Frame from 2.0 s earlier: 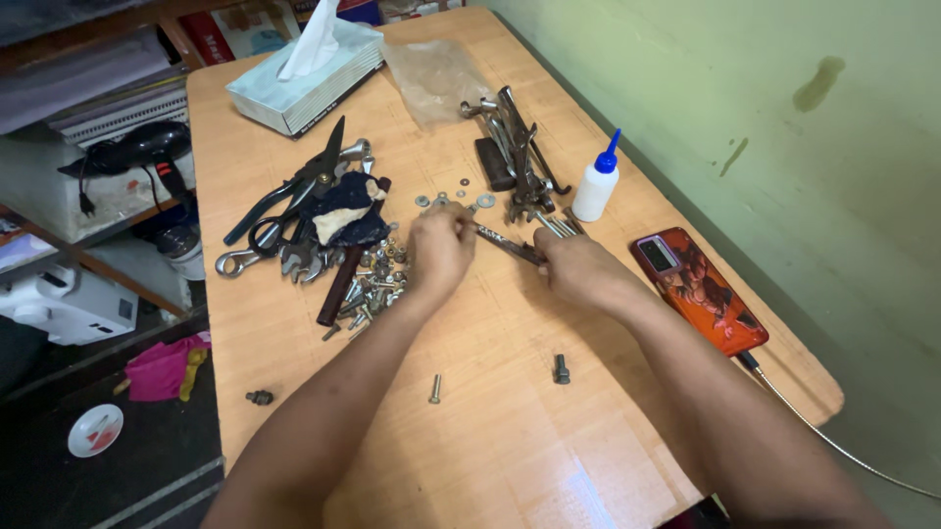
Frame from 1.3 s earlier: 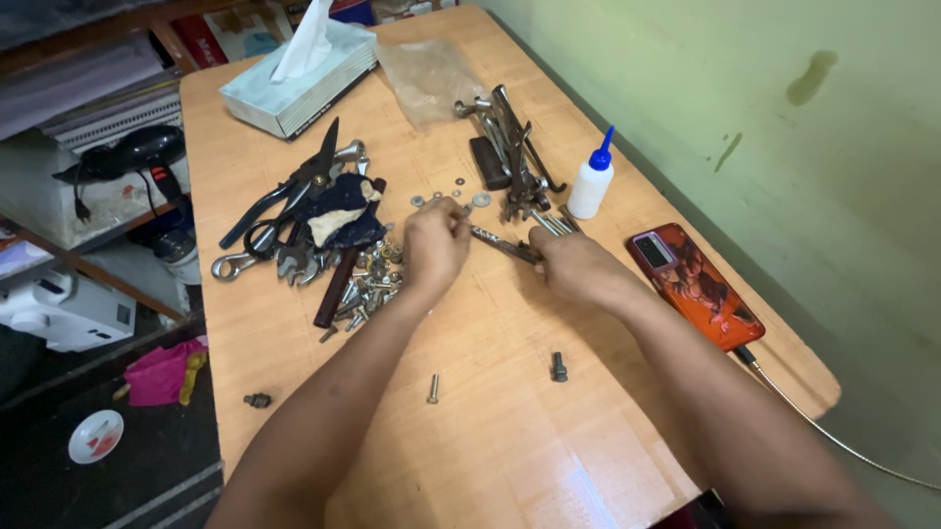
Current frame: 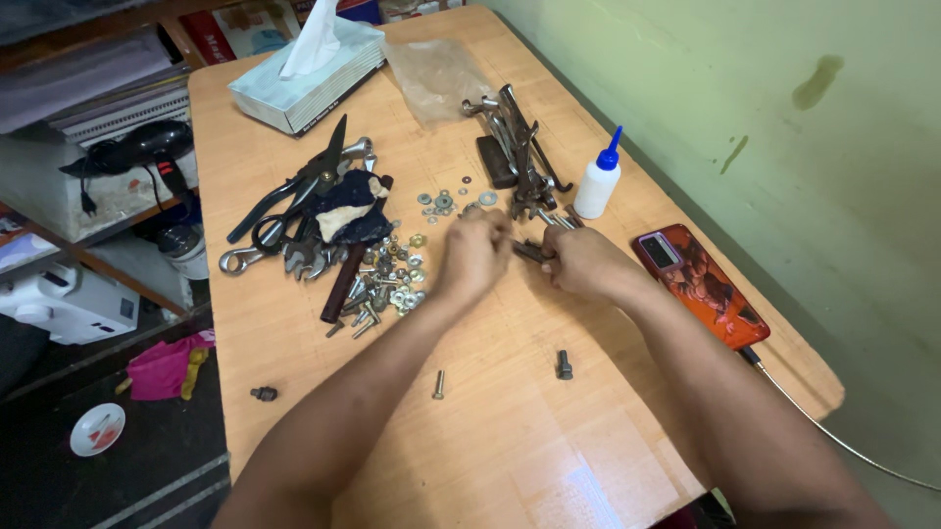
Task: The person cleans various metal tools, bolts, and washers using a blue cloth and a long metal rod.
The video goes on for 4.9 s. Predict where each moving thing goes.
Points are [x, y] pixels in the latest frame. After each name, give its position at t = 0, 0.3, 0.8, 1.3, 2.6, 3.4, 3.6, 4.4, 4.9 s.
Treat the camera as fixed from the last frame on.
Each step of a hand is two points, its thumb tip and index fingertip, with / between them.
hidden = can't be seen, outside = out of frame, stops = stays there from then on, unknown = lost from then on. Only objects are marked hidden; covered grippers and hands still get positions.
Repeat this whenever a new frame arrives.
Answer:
long pointed metal rod: [522, 248] [525, 249] [520, 250] [515, 245] [521, 247] [523, 253] [519, 251] [516, 250] [519, 225]
left hand: [503, 241]/[504, 233] [512, 240]/[510, 233] [488, 227]/[489, 225] [484, 220]/[485, 214] [508, 249]/[505, 245] [497, 240]/[498, 237] [486, 235]/[491, 235] [475, 230]/[478, 226] [479, 252]/[476, 250]
right hand: [547, 268]/[551, 253] [549, 267]/[552, 255] [549, 268]/[552, 255] [546, 263]/[548, 250] [541, 263]/[551, 260] [537, 267]/[546, 260] [537, 268]/[546, 260] [540, 267]/[550, 267] [539, 246]/[546, 251]

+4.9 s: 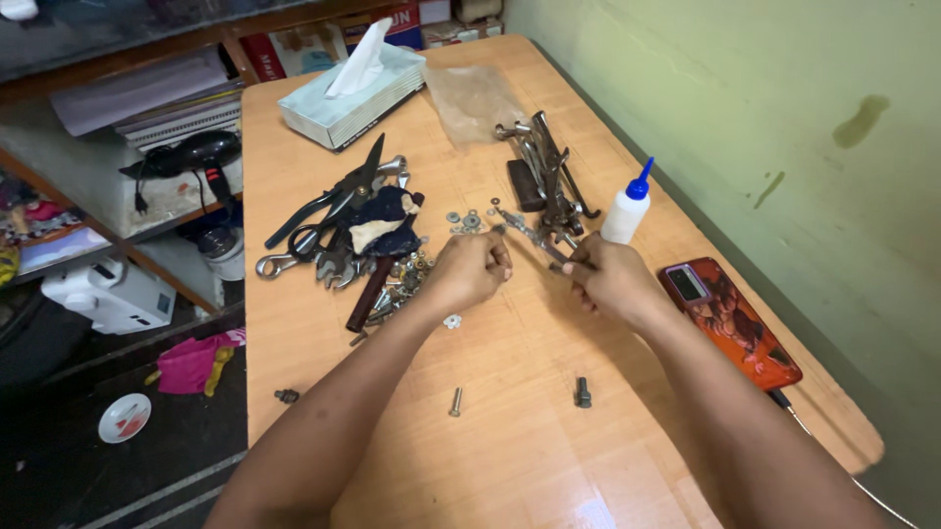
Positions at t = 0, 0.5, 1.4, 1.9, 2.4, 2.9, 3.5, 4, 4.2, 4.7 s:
dark blue cloth: [384, 223] [380, 213] [563, 271] [473, 223] [513, 217] [488, 207] [519, 251] [518, 259] [528, 258] [539, 239]
long pointed metal rod: [545, 247] [540, 241] [542, 235] [543, 232] [501, 213] [546, 185] [578, 168] [547, 189] [570, 178] [633, 148]
left hand: [504, 270]/[501, 268] [418, 228]/[411, 209] [563, 277]/[577, 226] [450, 206]/[463, 203] [485, 201]/[505, 187] [435, 162]/[481, 149] [516, 228]/[525, 201] [498, 198]/[526, 212] [507, 249]/[524, 221] [514, 248]/[513, 182]
right hand: [564, 269]/[571, 274] [566, 261]/[570, 265] [573, 248]/[565, 246] [577, 241]/[578, 248] [546, 253]/[543, 250] [571, 234]/[553, 243] [596, 222]/[582, 224] [572, 236]/[566, 236] [591, 226]/[581, 226] [634, 202]/[624, 206]

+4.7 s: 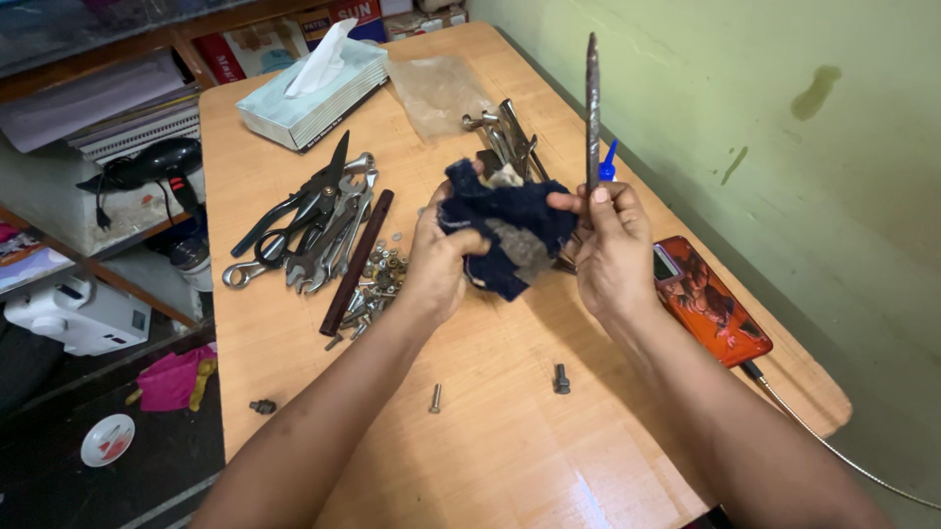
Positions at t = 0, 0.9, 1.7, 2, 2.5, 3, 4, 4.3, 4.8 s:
dark blue cloth: [507, 229] [521, 264] [482, 224] [509, 234] [480, 257] [331, 211] [449, 208] [481, 242] [483, 242]
long pointed metal rod: [593, 132] [570, 132] [512, 250] [506, 253] [493, 258] [476, 257] [479, 258] [471, 238] [467, 238]
left hand: [482, 240]/[477, 173] [530, 244]/[529, 225] [497, 250]/[500, 177] [503, 267]/[528, 208] [492, 233]/[475, 235] [315, 173]/[318, 196] [426, 191]/[460, 197] [467, 223]/[487, 237] [467, 226]/[493, 232]
right hand: [597, 186]/[588, 191] [586, 191]/[570, 195] [521, 241]/[524, 256] [526, 248]/[530, 249] [500, 265]/[511, 269] [518, 269]/[528, 270] [488, 278]/[498, 282] [508, 285]/[513, 275] [509, 276]/[512, 266]

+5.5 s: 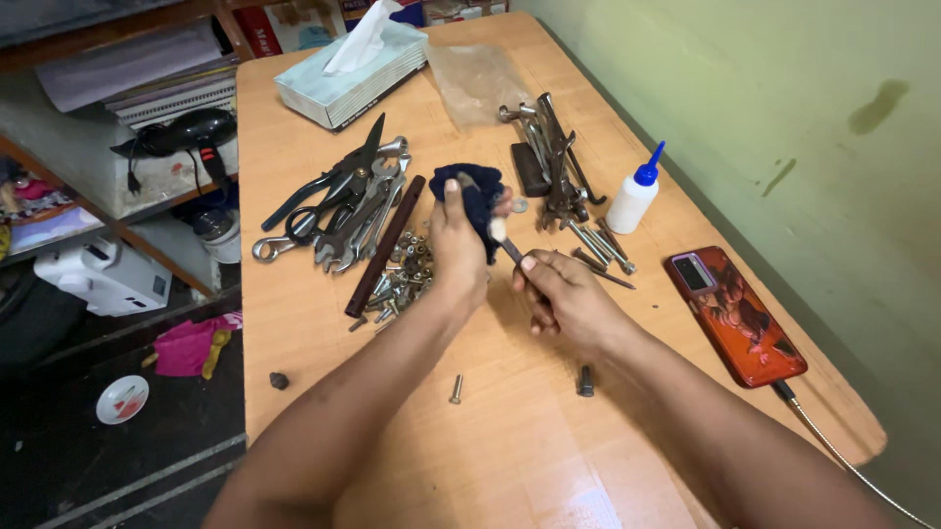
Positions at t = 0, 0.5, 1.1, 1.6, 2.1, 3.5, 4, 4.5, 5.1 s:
dark blue cloth: [470, 200] [477, 204] [576, 241] [623, 260] [508, 225] [417, 178] [473, 198] [421, 202] [471, 226]
long pointed metal rod: [512, 251] [514, 256] hidden hidden [495, 175] [469, 203] [521, 185] [448, 252] [487, 239]
short dark bolt with nut: [278, 381] [278, 381] [278, 381] [321, 351] hidden hidden hidden hidden hidden
left hand: [447, 178]/[489, 181] [455, 183]/[494, 190] [565, 243]/[580, 254] [619, 241]/[619, 241] [509, 195]/[529, 216] [389, 143]/[420, 173] [463, 183]/[464, 170] [393, 151]/[411, 189] [469, 211]/[454, 215]
right hand: [531, 262]/[521, 288] [526, 265]/[521, 288] [503, 299]/[485, 274] [351, 350]/[349, 344] [476, 168]/[475, 160] [486, 196]/[475, 192] [536, 170]/[538, 168] [448, 265]/[466, 265] [509, 248]/[499, 249]

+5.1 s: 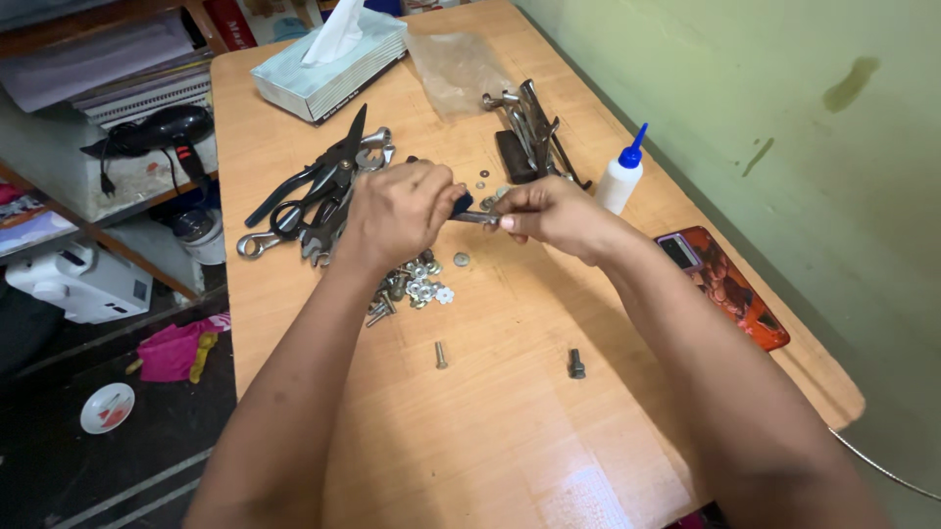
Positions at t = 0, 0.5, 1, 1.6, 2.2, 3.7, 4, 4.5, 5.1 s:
dark blue cloth: [457, 203] [375, 130] [454, 186] [534, 239] [555, 226] [481, 242] [529, 268] [537, 275] [499, 250]
long pointed metal rod: [473, 217] [468, 186] [478, 201] [549, 204] hidden [536, 238] [518, 237] [520, 233] [541, 240]
left hand: [454, 188]/[439, 193] [357, 107]/[345, 129] [425, 160]/[424, 146] [536, 239]/[537, 226] [546, 234]/[545, 220] [492, 230]/[508, 205] [529, 251]/[549, 222] [544, 252]/[556, 234] [508, 237]/[524, 215]
right hand: [497, 225]/[486, 226] [502, 200]/[489, 178] [489, 218]/[475, 210] [571, 166]/[585, 200] [563, 231]/[570, 234] [554, 252]/[562, 249] [557, 253]/[565, 247] [563, 259]/[569, 246] [562, 257]/[572, 242]

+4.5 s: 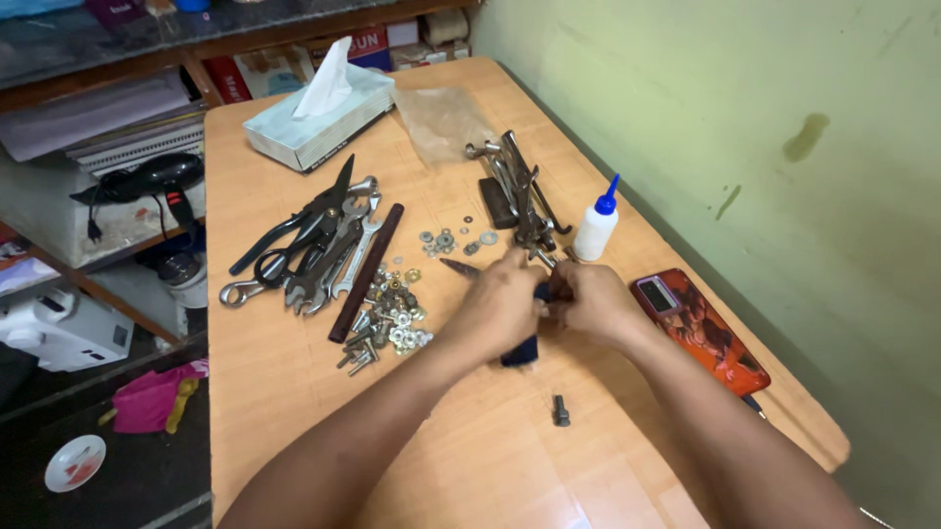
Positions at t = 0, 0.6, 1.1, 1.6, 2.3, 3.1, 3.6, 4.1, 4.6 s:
dark blue cloth: [523, 326] [486, 302] [469, 301] [478, 305] hidden hidden hidden hidden [479, 306]
long pointed metal rod: [507, 284] [527, 290] [518, 289] [526, 293] [528, 283] [532, 265] [535, 256] [525, 253] [549, 247]
left hand: [530, 303]/[541, 286] [495, 289]/[510, 266] [480, 277]/[484, 262] [500, 288]/[506, 267] [495, 284]/[505, 260] [497, 258]/[508, 239] [485, 258]/[500, 240] [478, 247]/[487, 228] [517, 268]/[512, 242]
right hand: [549, 309]/[555, 296] [549, 306]/[557, 292] [548, 312]/[553, 294] [554, 310]/[552, 294] [543, 282]/[548, 276] [553, 285]/[561, 274] [571, 267]/[580, 255] [573, 259]/[585, 253] [594, 236]/[597, 227]

